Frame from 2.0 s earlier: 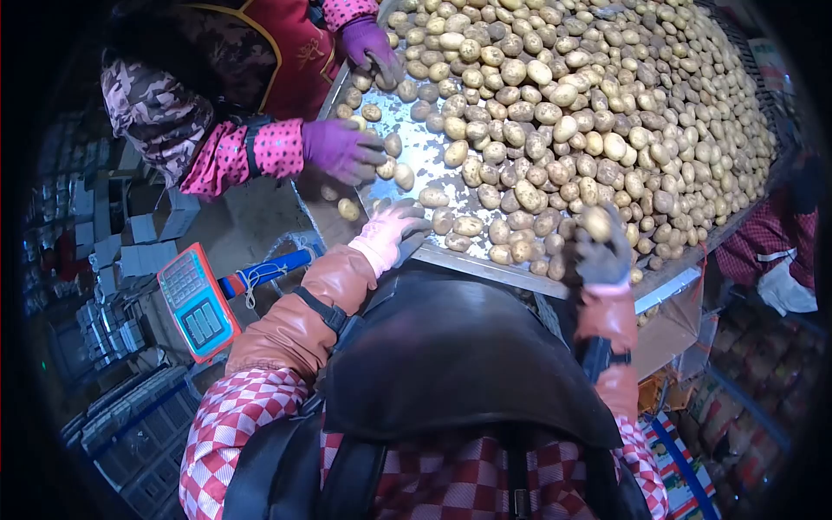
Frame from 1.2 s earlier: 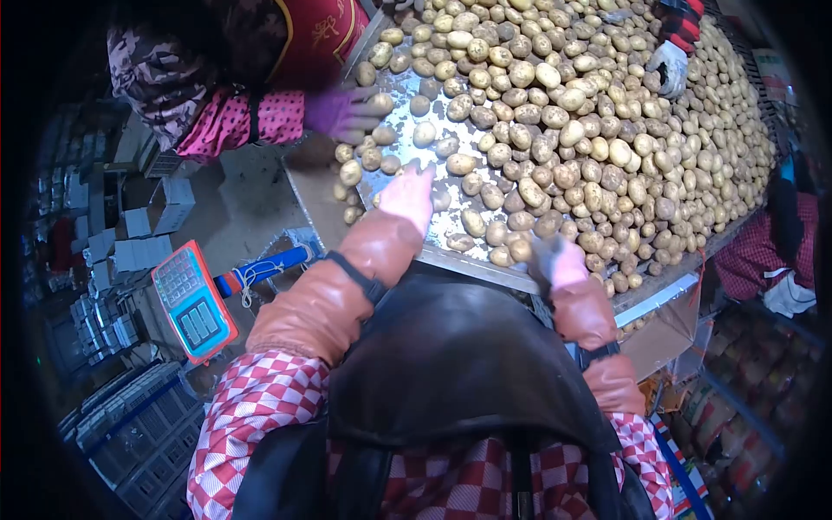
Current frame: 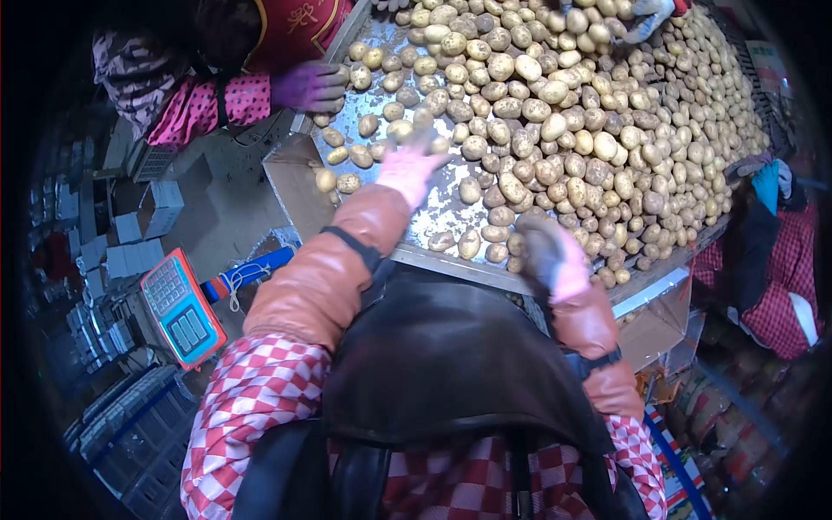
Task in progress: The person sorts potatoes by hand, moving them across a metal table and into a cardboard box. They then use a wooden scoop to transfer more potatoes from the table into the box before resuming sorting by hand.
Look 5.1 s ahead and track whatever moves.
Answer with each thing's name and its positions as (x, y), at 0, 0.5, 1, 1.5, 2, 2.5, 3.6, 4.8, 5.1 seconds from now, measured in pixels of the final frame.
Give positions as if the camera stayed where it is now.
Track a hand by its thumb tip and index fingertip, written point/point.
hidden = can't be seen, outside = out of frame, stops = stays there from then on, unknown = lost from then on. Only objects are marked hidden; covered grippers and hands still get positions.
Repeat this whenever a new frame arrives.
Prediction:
left hand: (444, 176)/(450, 155) (365, 210)/(367, 181) (365, 230)/(375, 199) (414, 175)/(405, 145) (432, 163)/(437, 136) (447, 164)/(447, 129) (480, 160)/(488, 129) (419, 202)/(423, 177) (459, 201)/(468, 170)
right hand: (534, 240)/(532, 224) (439, 199)/(441, 163) (479, 120)/(485, 105) (559, 161)/(564, 138) (497, 230)/(488, 214) (465, 216)/(460, 183) (470, 240)/(480, 203) (550, 221)/(570, 197) (470, 235)/(469, 212)

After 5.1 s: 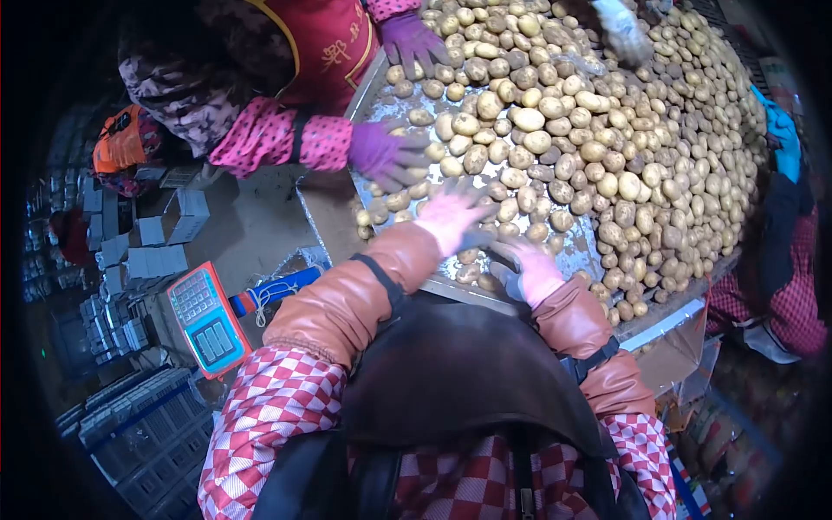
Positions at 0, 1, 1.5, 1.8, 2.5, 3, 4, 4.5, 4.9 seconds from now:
left hand: (489, 236)/(498, 206) (517, 179)/(532, 155) (471, 248)/(485, 221) (428, 256)/(445, 233) (444, 172)/(448, 159) (436, 136)/(430, 115) (548, 185)/(556, 161) (563, 230)/(551, 214) (567, 225)/(555, 241)
right hand: (498, 269)/(497, 246) (523, 196)/(526, 186) (575, 221)/(564, 221) (568, 289)/(567, 285) (542, 234)/(537, 199) (556, 243)/(551, 212) (542, 281)/(535, 260) (652, 336)/(642, 330) (653, 346)/(646, 337)

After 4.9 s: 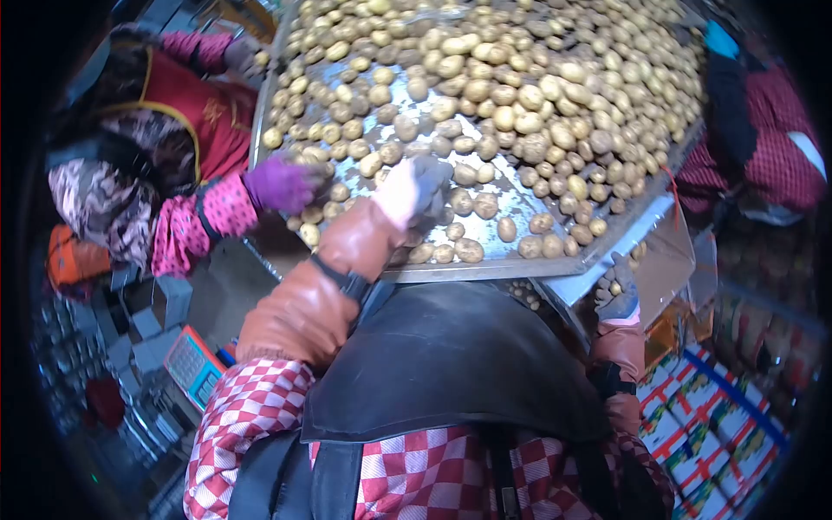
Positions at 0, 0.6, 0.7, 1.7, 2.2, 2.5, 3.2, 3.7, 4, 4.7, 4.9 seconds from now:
dark muddy potato: hidden hidden hidden hidden hidden hidden (444, 151) (467, 169) (456, 177) (475, 172) (492, 154)
left hand: (456, 172)/(452, 193) (302, 291)/(306, 286) (332, 240)/(327, 223) (374, 107)/(379, 108) (322, 182)/(323, 164) (316, 292)/(302, 273) (320, 185)/(319, 162) (358, 132)/(365, 149) (451, 173)/(440, 151) (308, 260)/(305, 249) (312, 257)/(296, 240)
right hand: (625, 263)/(615, 256) (437, 192)/(426, 170) (425, 214)/(409, 193) (634, 407)/(642, 407) (594, 223)/(599, 207) (430, 125)/(423, 106) (434, 151)/(435, 135) (469, 160)/(457, 151) (456, 179)/(442, 177) (482, 142)/(463, 164) (499, 130)/(475, 145)

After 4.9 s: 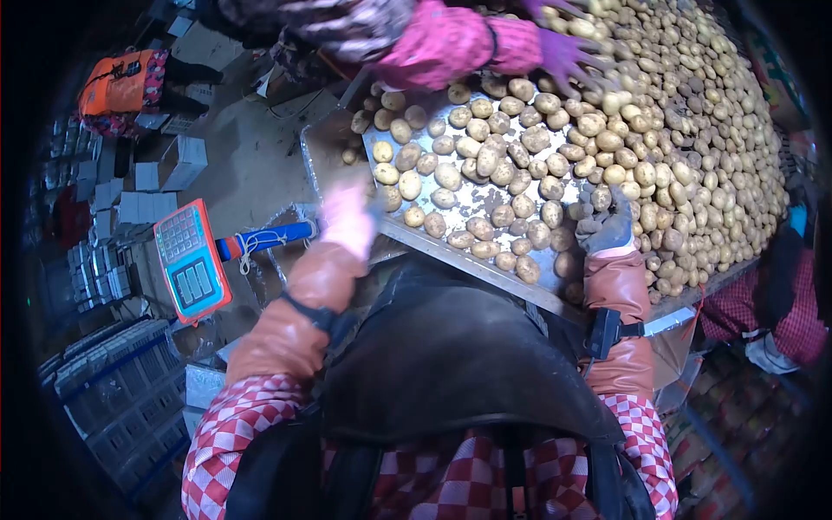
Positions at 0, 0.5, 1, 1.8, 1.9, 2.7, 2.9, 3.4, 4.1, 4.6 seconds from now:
dark muddy potato: (599, 200) (578, 231) hidden hidden hidden hidden hidden hidden hidden hidden
large oval potato: hidden hidden hidden (569, 253) (593, 267) hidden hidden hidden hidden hidden
pale yellow potato: hidden hidden hidden hidden hidden hidden hidden (559, 205) (559, 205) (578, 178)
left hand: (388, 196)/(381, 171) (513, 196)/(524, 167) (423, 153)/(414, 141) (588, 273)/(590, 253) (589, 285)/(591, 270) (468, 199)/(475, 178) (477, 221)/(497, 210) (507, 126)/(508, 118) (502, 181)/(506, 176) (524, 173)/(523, 191)
right hand: (617, 184)/(589, 184) (592, 215)/(589, 209) (581, 195)/(600, 177) (589, 250)/(582, 231) (600, 274)/(586, 250) (594, 266)/(603, 258) (512, 252)/(534, 225) (545, 227)/(553, 214) (561, 211)/(536, 200) (578, 180)/(579, 160)

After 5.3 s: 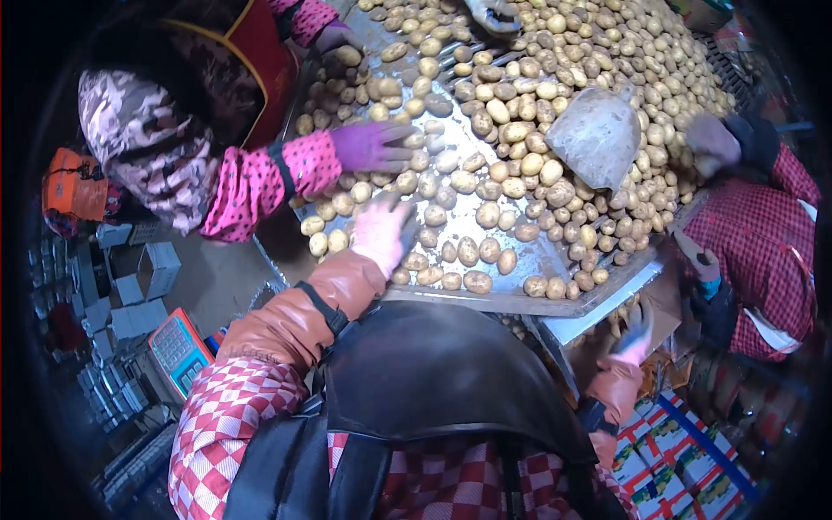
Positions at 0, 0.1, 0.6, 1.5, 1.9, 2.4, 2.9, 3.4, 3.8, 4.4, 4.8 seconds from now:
round brown potato: hidden hidden hidden hidden hidden (563, 264) (696, 345) hidden hidden hidden hidden
left hand: (424, 228)/(425, 205) (440, 252)/(448, 229) (405, 259)/(408, 236) (411, 256)/(419, 232) (410, 221)/(411, 205) (449, 253)/(458, 223) (447, 250)/(454, 222) (383, 241)/(373, 214) (369, 242)/(364, 227) (407, 194)/(407, 169) (435, 259)/(445, 239)
right hand: (635, 306)/(641, 297) (596, 273)/(599, 261) (436, 265)/(442, 236) (469, 228)/(471, 207) (476, 225)/(472, 210) (585, 265)/(565, 246) (691, 346)/(689, 336) (533, 258)/(537, 245) (452, 193)/(466, 167) (443, 236)/(445, 213) (513, 221)/(488, 214)

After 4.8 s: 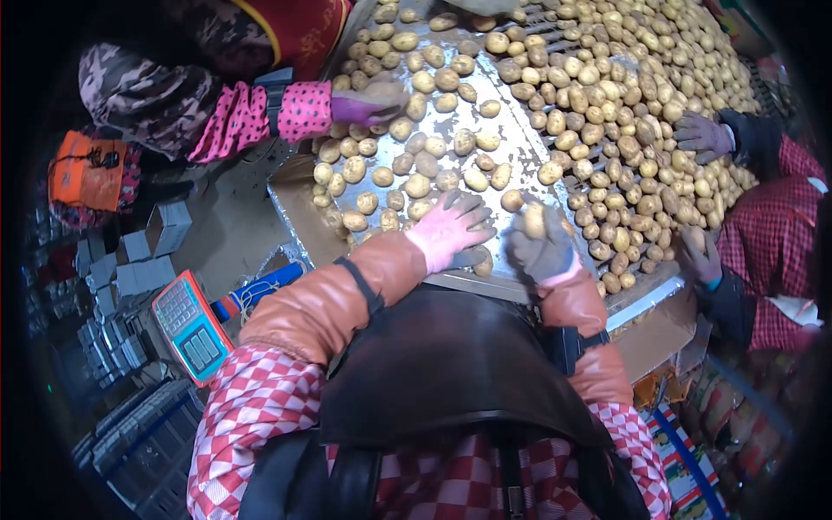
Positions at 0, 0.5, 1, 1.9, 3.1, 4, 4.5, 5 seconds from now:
left hand: (471, 241)/(484, 222) (487, 130)/(485, 114) (419, 193)/(414, 169) (451, 131)/(441, 127) (386, 194)/(369, 173) (390, 83)/(387, 64) (436, 128)/(436, 109) (388, 170)/(387, 157)
right hand: (559, 214)/(532, 203) (632, 309)/(650, 296) (575, 237)/(581, 218) (495, 184)/(478, 175) (523, 177)/(535, 144) (524, 215)/(523, 200) (479, 130)/(488, 105) (487, 193)/(484, 169)

